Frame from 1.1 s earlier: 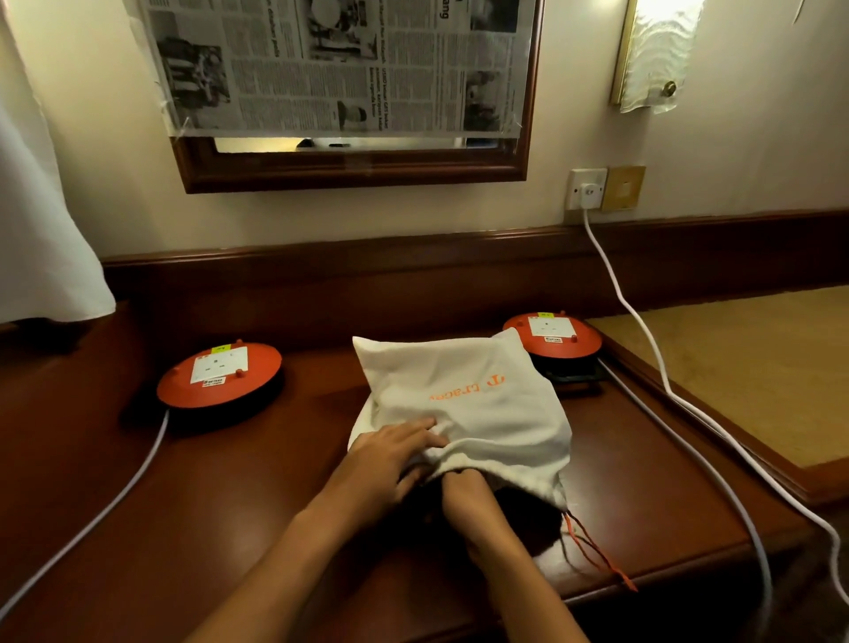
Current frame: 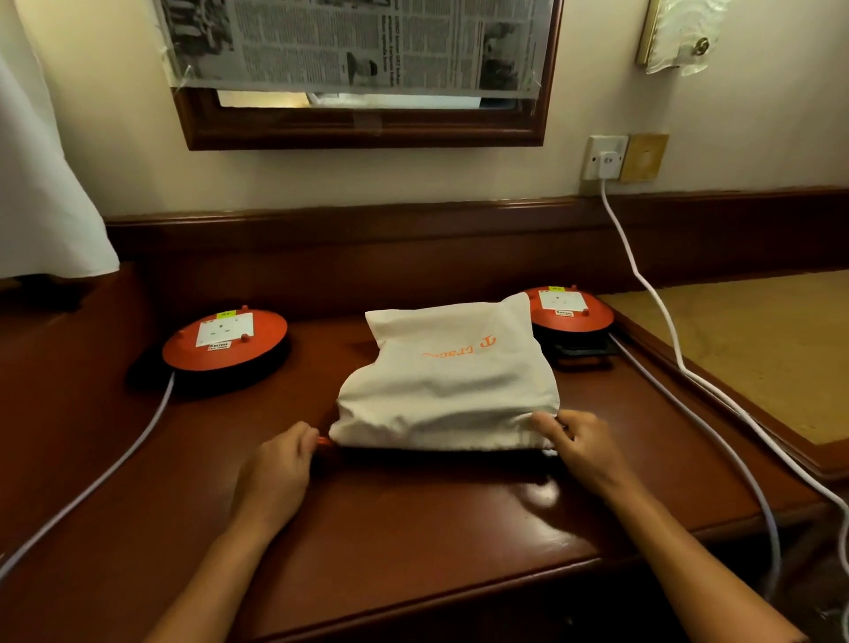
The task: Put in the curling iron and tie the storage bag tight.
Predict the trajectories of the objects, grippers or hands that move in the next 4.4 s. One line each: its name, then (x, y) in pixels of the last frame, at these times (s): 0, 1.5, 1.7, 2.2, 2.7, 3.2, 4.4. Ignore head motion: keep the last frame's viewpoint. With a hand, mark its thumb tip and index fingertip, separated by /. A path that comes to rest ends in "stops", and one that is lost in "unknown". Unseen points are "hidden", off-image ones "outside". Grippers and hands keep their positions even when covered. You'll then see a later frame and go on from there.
white cloth storage bag with orange drawstrings: (448, 378) (437, 372) (431, 370) (431, 366) (434, 370) (428, 374) (427, 378)
left hand: (311, 428)/(307, 456) (367, 454)/(351, 438) (348, 442)/(344, 436) (345, 432)/(349, 422) (346, 424)/(308, 463) (296, 418)/(293, 453) (375, 439)/(347, 465)
right hand: (533, 408)/(541, 440) (491, 433)/(502, 414) (503, 429)/(499, 418) (491, 422)/(501, 439) (513, 411)/(537, 444) (538, 402)/(547, 441) (475, 431)/(506, 458)

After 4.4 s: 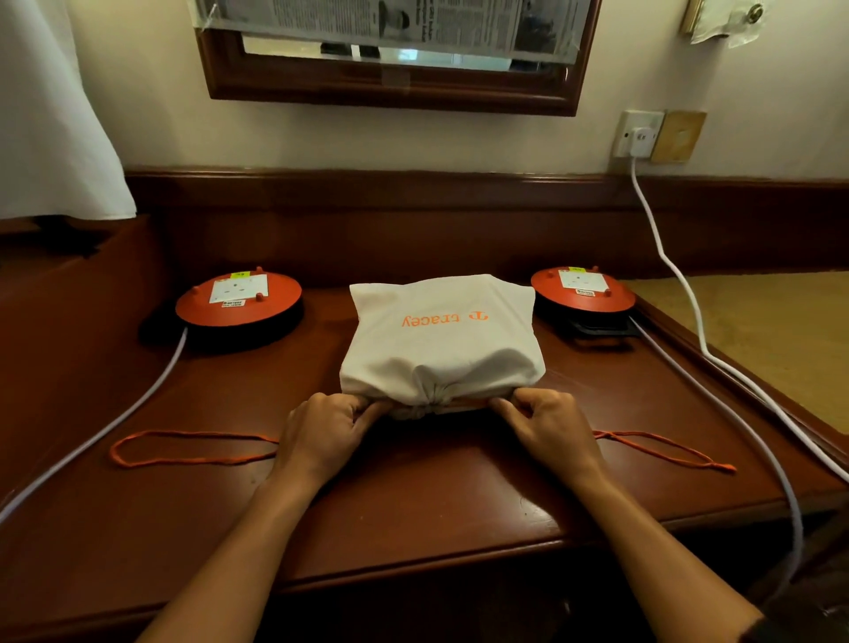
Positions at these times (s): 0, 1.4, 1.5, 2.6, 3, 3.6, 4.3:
white cloth storage bag with orange drawstrings: (444, 345) (446, 345) (446, 341) (441, 356) (444, 341) (442, 335) (411, 296)
left hand: (391, 400)/(359, 427) (431, 320)/(406, 314) (437, 301)/(392, 291) (444, 278)/(452, 269) (366, 266)/(378, 266) (371, 358)/(365, 338) (360, 324)/(352, 309)
right hand: (492, 400)/(523, 428) (474, 280)/(485, 294) (465, 248)/(489, 263) (454, 233)/(449, 243) (513, 251)/(511, 241) (506, 355)/(527, 322) (472, 311)/(487, 282)

